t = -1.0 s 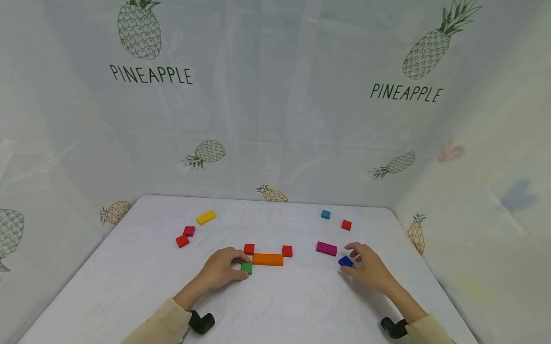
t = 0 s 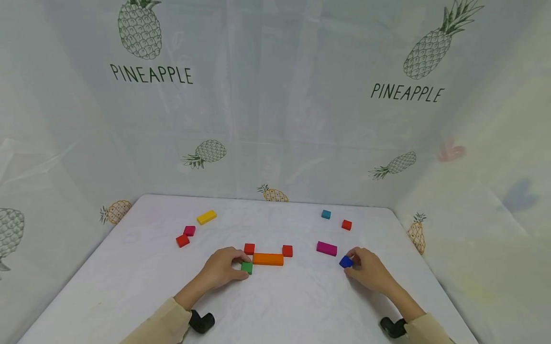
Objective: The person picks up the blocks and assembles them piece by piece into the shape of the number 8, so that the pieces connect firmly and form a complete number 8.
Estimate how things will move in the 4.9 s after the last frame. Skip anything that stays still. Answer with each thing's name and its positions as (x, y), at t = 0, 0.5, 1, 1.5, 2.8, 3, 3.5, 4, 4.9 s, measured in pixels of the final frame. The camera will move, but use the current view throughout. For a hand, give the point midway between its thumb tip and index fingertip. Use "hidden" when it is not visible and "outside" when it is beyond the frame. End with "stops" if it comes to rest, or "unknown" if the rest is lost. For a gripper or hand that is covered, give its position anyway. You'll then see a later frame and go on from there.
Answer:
dark blue cube block: (346, 262) (344, 263) (334, 268) (322, 270) (292, 269) stops
right hand: (349, 269) (347, 270) (338, 274) (326, 277) (294, 275) (291, 276) stops

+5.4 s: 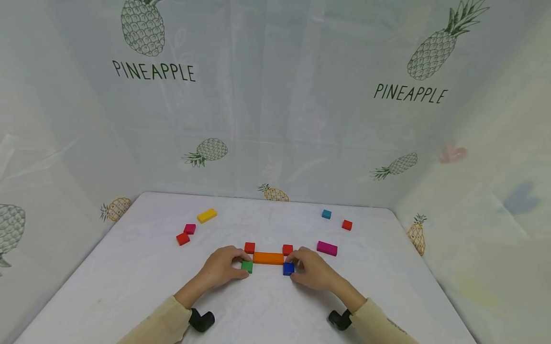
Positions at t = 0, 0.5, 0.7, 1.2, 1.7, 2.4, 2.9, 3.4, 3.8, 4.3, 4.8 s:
right hand: (289, 275) (289, 276) (289, 275) (294, 269) (316, 243) (346, 226) (350, 227) (351, 228) (351, 228) (350, 229) (344, 233)

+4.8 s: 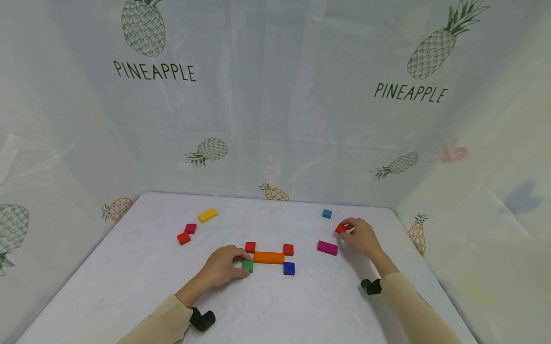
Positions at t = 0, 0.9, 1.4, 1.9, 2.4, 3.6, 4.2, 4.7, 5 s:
red cube block: (341, 228) (325, 251) (310, 269) (304, 280) (294, 284) (286, 281) stops
right hand: (345, 233) (327, 257) (313, 277) (305, 287) (296, 292) (287, 288) stops

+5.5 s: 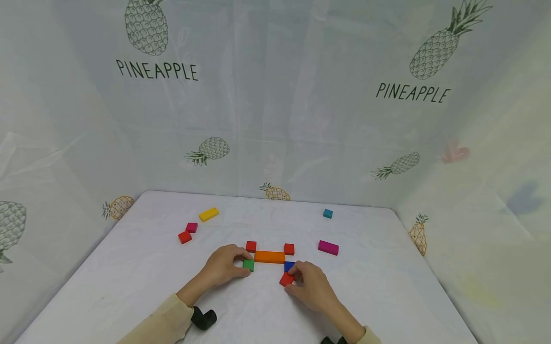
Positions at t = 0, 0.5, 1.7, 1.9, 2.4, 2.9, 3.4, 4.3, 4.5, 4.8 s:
left hand: (251, 272) (251, 272) (251, 271) (251, 272) (244, 266) (203, 243) (183, 239) (181, 242) (181, 243) (185, 247)

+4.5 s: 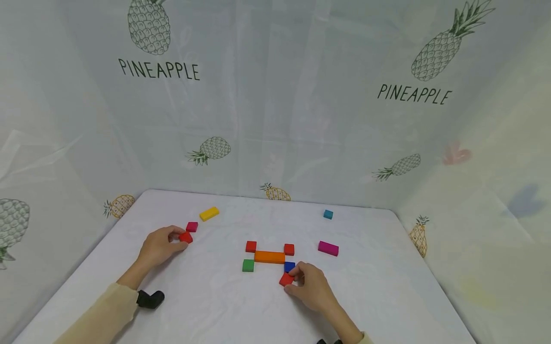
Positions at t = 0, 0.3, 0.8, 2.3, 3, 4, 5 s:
red cube block: (186, 237) (190, 242) (204, 250) (249, 280) stops
left hand: (181, 243) (186, 247) (201, 255) (250, 289) stops

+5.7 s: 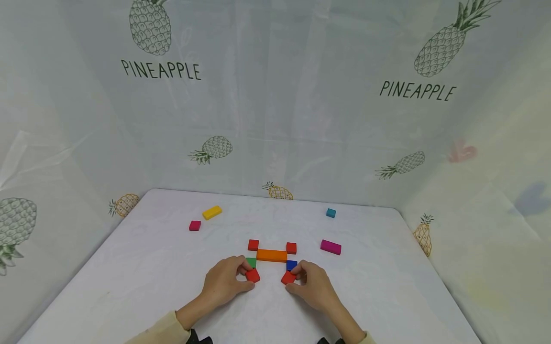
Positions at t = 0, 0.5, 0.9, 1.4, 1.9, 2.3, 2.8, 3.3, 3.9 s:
magenta rectangular block: (331, 247) (331, 247) (331, 247) (331, 247) (331, 247) (331, 246) (330, 246) (326, 245) (304, 253)
right hand: (289, 286) (289, 286) (289, 286) (307, 277) (331, 251) (331, 249) (332, 250) (326, 249) (303, 259)

